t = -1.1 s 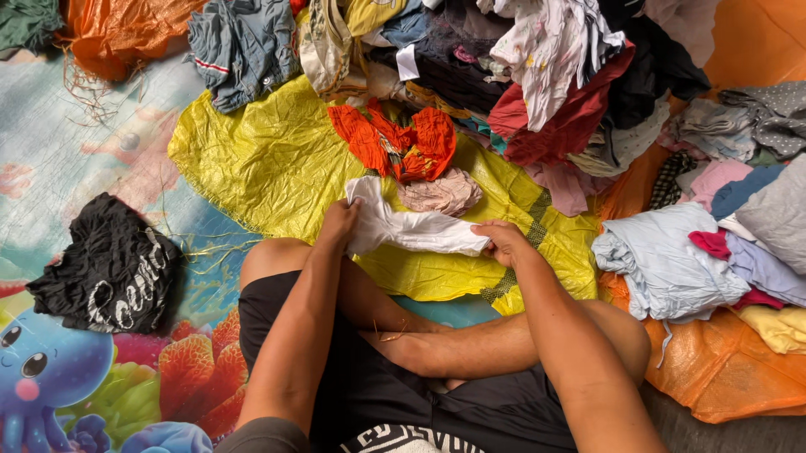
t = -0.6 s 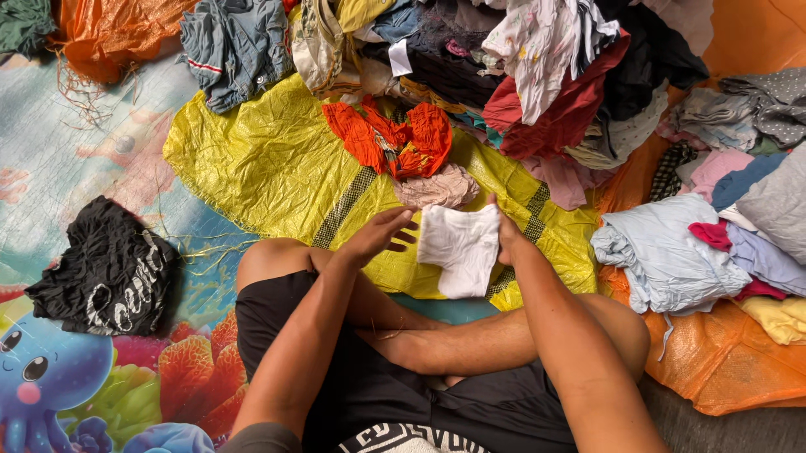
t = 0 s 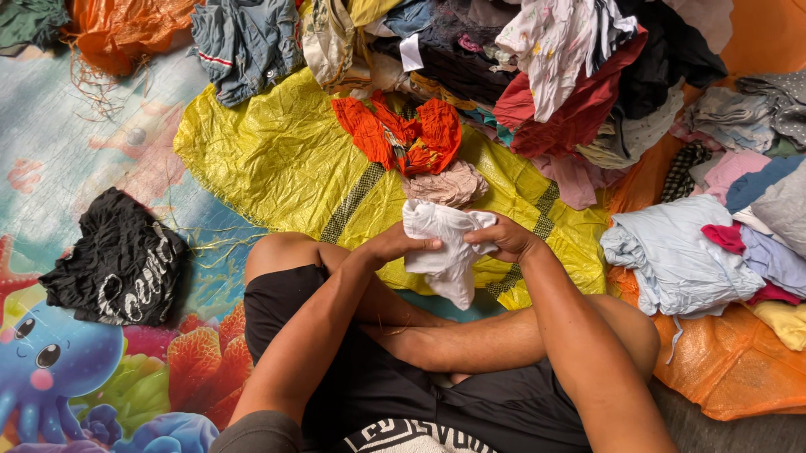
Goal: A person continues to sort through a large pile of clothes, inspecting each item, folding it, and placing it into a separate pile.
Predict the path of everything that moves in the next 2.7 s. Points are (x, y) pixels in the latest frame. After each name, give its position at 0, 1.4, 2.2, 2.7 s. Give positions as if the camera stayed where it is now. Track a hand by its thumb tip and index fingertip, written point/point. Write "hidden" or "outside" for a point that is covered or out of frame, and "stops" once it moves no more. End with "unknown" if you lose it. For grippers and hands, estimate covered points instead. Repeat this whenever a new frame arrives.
small white garment: (447, 247) outside outside hidden
left hand: (461, 243)/(447, 218) outside outside (283, 269)/(244, 245)
right hand: (460, 239)/(452, 218) (367, 237)/(358, 224) outside (275, 252)/(272, 231)

